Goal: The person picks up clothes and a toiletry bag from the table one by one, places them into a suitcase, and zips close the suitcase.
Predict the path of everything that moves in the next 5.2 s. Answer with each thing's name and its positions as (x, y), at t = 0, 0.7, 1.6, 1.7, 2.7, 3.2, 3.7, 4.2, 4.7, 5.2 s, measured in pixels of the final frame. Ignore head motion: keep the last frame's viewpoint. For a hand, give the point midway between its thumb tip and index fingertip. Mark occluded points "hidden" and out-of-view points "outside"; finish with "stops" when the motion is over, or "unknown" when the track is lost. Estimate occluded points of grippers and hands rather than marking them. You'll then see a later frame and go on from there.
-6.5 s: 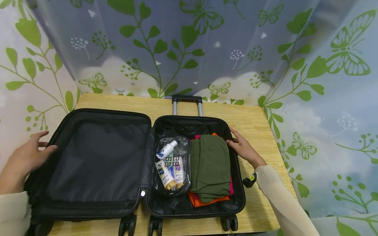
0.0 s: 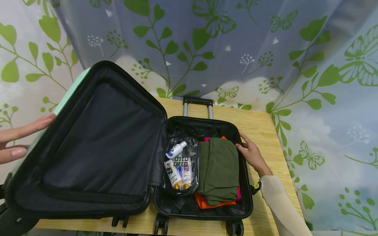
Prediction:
mint green hard-shell suitcase: (136, 154) (143, 150) (164, 148) (165, 148) (187, 147) (192, 149) (196, 152) (196, 154) (198, 156) (200, 157)
left hand: (49, 134) (65, 134) (133, 124) (136, 125) (214, 147) (233, 157) (252, 160) (259, 163) (258, 165) (229, 155)
right hand: (235, 136) (235, 136) (235, 136) (235, 136) (236, 138) (236, 140) (237, 141) (249, 128) (244, 131) (245, 134)

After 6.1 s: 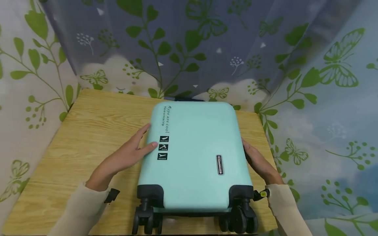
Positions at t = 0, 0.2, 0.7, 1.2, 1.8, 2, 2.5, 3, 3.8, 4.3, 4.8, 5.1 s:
mint green hard-shell suitcase: (194, 157) (195, 157) (200, 159) (203, 159) stops
left hand: (156, 132) (156, 132) (163, 132) (167, 132) (164, 130) (162, 131) (162, 133) (154, 155) (148, 191) (144, 199) (148, 191) (149, 184)
right hand: (236, 136) (236, 138) (237, 143) (240, 145) (240, 142) (240, 142) (240, 144) (239, 140) (239, 140) unknown

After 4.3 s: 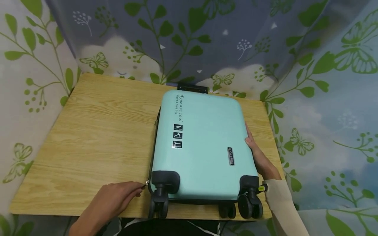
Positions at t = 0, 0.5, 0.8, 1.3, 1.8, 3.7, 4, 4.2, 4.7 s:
mint green hard-shell suitcase: (204, 146) (204, 146) (204, 146) (205, 149) (206, 153) (195, 141) (194, 135) stops
left hand: (145, 187) (149, 179) (150, 173) (153, 168) (153, 168) (145, 118) (148, 111) stops

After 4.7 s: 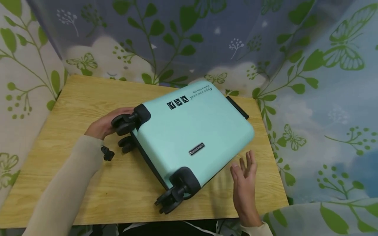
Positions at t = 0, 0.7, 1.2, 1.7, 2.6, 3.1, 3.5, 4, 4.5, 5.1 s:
left hand: (142, 112) (137, 117) (137, 116) (133, 120) (129, 121) (126, 128) (125, 131) (129, 132) (136, 148) (149, 168)
right hand: (239, 152) (212, 119) (173, 122) (150, 115) (142, 131) stops

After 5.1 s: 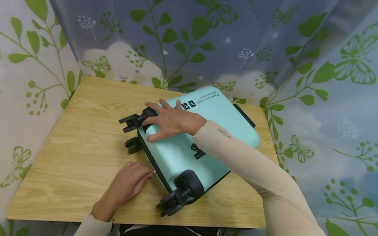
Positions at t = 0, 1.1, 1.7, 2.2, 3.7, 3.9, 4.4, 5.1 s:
mint green hard-shell suitcase: (197, 140) (199, 139) (198, 139) (197, 137) (196, 127) stops
left hand: (155, 170) (143, 145) (152, 140) (151, 127) (147, 137) (146, 137) (141, 145) (145, 161)
right hand: (148, 131) (217, 111) (245, 124) (245, 129) (203, 134) (182, 143) (168, 148) unknown

